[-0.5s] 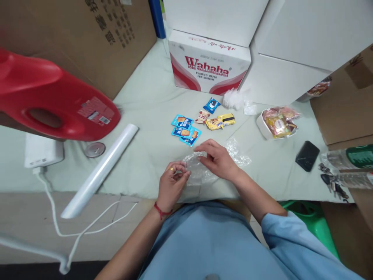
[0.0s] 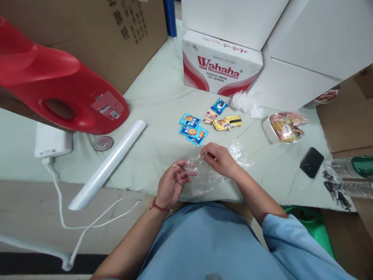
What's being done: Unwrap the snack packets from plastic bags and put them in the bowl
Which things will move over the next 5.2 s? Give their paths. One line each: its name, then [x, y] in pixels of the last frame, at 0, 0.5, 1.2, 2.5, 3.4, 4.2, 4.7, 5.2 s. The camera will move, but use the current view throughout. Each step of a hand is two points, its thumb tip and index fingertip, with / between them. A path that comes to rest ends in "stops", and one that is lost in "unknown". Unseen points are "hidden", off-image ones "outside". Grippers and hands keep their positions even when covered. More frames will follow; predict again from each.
clear plastic wrap sheet: [217, 167] [218, 168] [233, 152] [225, 155] [240, 157] [234, 159] [229, 169] [229, 169]
yellow snack packets: [227, 123] [227, 123] [227, 123] [227, 123] [227, 123] [220, 123] [244, 125] [235, 152]
left hand: [185, 167]/[186, 165] [193, 173]/[191, 165] [206, 170]/[200, 173] [182, 151]/[181, 152] [203, 165]/[209, 154] stops
right hand: [202, 156]/[201, 158] [198, 167]/[190, 164] [207, 175]/[210, 171] [244, 151]/[243, 156] [249, 136]/[244, 133] [224, 130]/[220, 117] [240, 128]/[241, 122] [238, 152]/[233, 149]

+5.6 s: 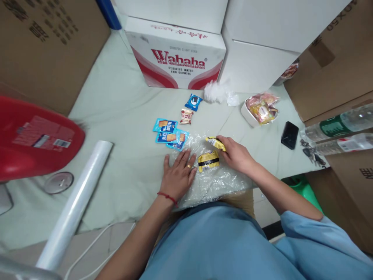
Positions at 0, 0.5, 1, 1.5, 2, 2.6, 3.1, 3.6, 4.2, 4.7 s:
clear plastic wrap sheet: [213, 177] [213, 177] [213, 177] [213, 177] [213, 177] [213, 169] [216, 166] [208, 159] [204, 156] [198, 159]
yellow snack packets: [210, 156] [208, 158] [210, 158] [206, 163] [203, 164] [209, 162] stops
left hand: [195, 168]/[198, 155] [195, 168]/[198, 155] [195, 168]/[198, 155] [195, 168]/[198, 155] [194, 168]/[197, 155] [178, 167]/[187, 158] [180, 189]/[190, 175] [173, 160]/[177, 166] [174, 159]/[174, 163] [171, 176]/[171, 171]
right hand: [219, 152]/[214, 141] [213, 158]/[209, 150] [218, 154]/[212, 148] [212, 171]/[201, 155] [209, 168]/[199, 154] [229, 194]/[223, 190] [230, 166]/[225, 168] [227, 155]/[228, 159] [217, 151]/[215, 146] [207, 153]/[204, 155]

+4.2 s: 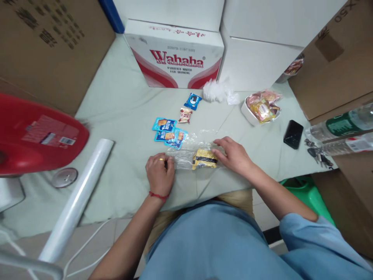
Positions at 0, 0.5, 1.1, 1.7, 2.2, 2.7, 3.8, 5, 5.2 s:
clear plastic wrap sheet: [195, 154] [193, 156] [203, 155] [197, 157] [195, 158] [209, 155] [192, 152] [270, 105] [270, 104]
yellow snack packets: [205, 159] [204, 160] [206, 161] [201, 157] [199, 157] [204, 155] [191, 152] [270, 105] [270, 103]
left hand: [171, 157]/[172, 162] [166, 174]/[166, 169] [202, 169]/[206, 158] [196, 173]/[207, 165] [151, 155]/[160, 153] [198, 157]/[201, 157] [198, 185]/[202, 167] [173, 185]/[174, 176] [172, 184]/[173, 177]
right hand: [214, 150]/[213, 145] [204, 152]/[201, 154] [207, 139]/[207, 129] [203, 171]/[193, 165] [201, 167]/[191, 165] [200, 168]/[194, 171] [189, 156]/[192, 153] [281, 104]/[277, 102] [286, 100]/[284, 92]

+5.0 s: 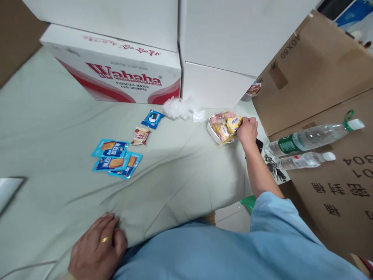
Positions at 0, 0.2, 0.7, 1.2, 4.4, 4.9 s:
yellow snack packets: [233, 124] [232, 124] [230, 124] [254, 88] stops
white bowl of snacks: [223, 128] [223, 128] [223, 128] [225, 127] [250, 96] [250, 96]
light blue biscuit packets: [115, 158] [115, 158] [115, 158] [115, 158] [125, 141] [130, 144]
left hand: [117, 227]/[119, 217] [117, 227]/[118, 218] [117, 226]/[119, 219] [117, 228]/[120, 220] [145, 151]/[144, 143] [135, 160]/[135, 150]
right hand: [241, 124]/[238, 122] [245, 122]/[243, 114] [233, 121]/[230, 120] [213, 137]/[210, 132] unknown

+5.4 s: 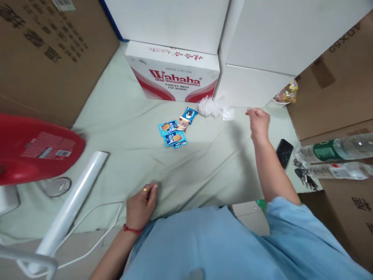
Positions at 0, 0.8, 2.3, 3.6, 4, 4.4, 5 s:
clear plastic wrap sheet: [228, 114] [211, 172] [205, 175] [208, 162] [207, 162] [210, 161] [206, 166]
left hand: [156, 187]/[157, 188] [209, 176]/[205, 169] [190, 166]/[183, 164] [185, 184]/[185, 183] [189, 174]/[189, 163] [193, 159]/[191, 158] [178, 156]/[176, 156]
right hand: [248, 110]/[246, 114] [222, 171]/[221, 175] [223, 161]/[223, 164] [233, 155]/[232, 154] [233, 155]/[232, 154] [236, 162]/[234, 164] [242, 166]/[241, 171]

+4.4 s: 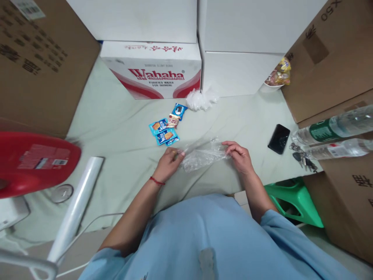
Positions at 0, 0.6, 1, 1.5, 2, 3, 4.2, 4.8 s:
clear plastic wrap sheet: [204, 154] [200, 160] [202, 150] [204, 151] [209, 162] [202, 160] [202, 163] [202, 159]
beige snack packet: [173, 121] [173, 121] [173, 121] [173, 121] [173, 121] [173, 121] [173, 121] [191, 127]
left hand: [185, 154]/[184, 154] [168, 153]/[167, 153] [176, 153]/[168, 152] [188, 160]/[190, 160] [184, 169]/[193, 169] [174, 155]/[175, 162] [188, 168]/[190, 155] [187, 167]/[189, 155]
right hand: [229, 153]/[227, 155] [235, 156]/[235, 161] [239, 166]/[234, 169] [240, 174]/[231, 166] [199, 147]/[194, 144] [206, 140]/[207, 141] [191, 124]/[185, 123] [179, 111]/[172, 110]

